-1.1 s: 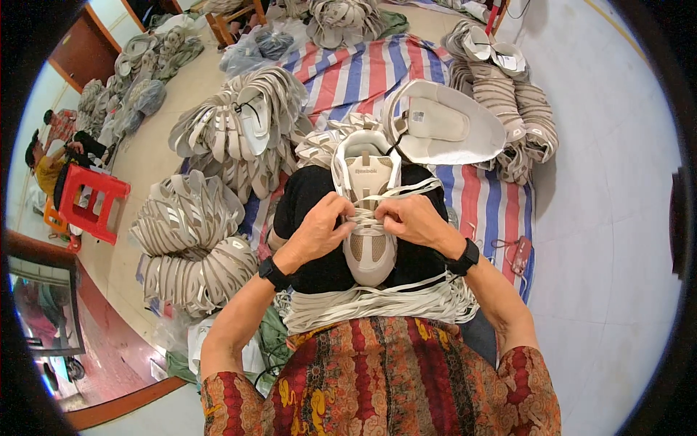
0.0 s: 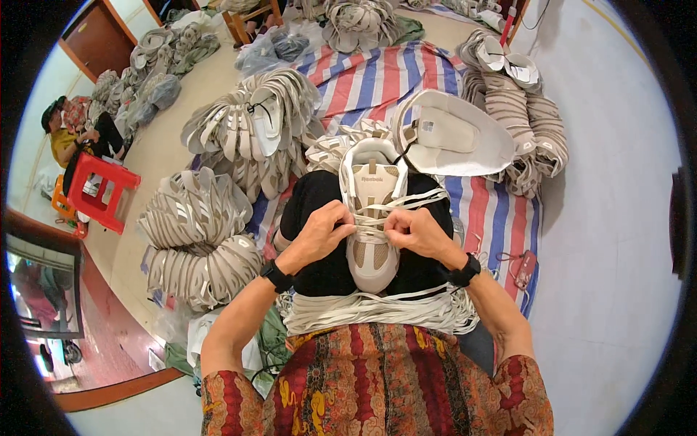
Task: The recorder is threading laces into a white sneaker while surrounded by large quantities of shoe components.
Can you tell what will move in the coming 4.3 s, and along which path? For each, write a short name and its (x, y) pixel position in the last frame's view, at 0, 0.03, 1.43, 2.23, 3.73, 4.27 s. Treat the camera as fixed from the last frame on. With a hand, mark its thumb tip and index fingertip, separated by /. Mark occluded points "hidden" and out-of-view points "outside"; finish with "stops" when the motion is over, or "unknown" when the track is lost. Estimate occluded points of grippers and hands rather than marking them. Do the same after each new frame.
white and beige sneaker: (371, 215) (372, 214) (379, 220) (368, 211) (376, 215) (386, 221)
white shoelace: (370, 222) (371, 222) (381, 218) (375, 208) (385, 218) (392, 214)
left hand: (355, 228)/(350, 223) (356, 228)/(350, 223) (375, 201)/(373, 179) (336, 196)/(336, 183) (374, 205)/(376, 164) (397, 182)/(395, 146)
right hand: (392, 232)/(391, 231) (393, 232)/(391, 230) (387, 223)/(395, 217) (417, 199)/(417, 189) (410, 227)/(412, 221) (416, 199)/(415, 176)

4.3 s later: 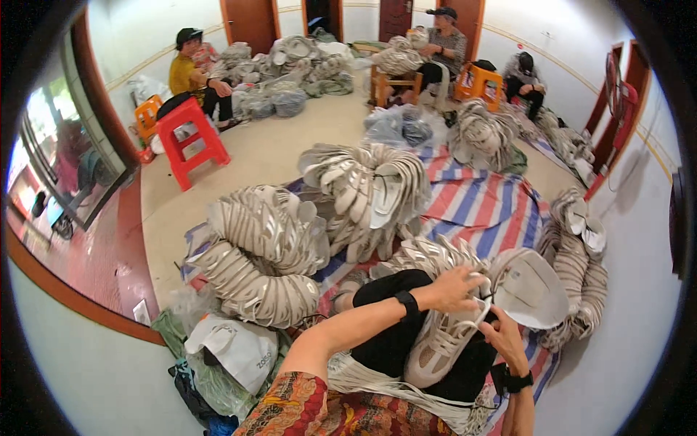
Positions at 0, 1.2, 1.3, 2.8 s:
white and beige sneaker: (449, 332) (445, 330) (445, 331) (424, 325)
white shoelace: (455, 329) (444, 340) (444, 340) (428, 341)
left hand: (471, 306)/(483, 276) (346, 278)/(334, 261) (357, 285)/(346, 264) (393, 325)/(403, 290)
right hand: (480, 326)/(486, 306) (474, 337)/(482, 321) (473, 337)/(482, 321) (539, 358)/(535, 359)

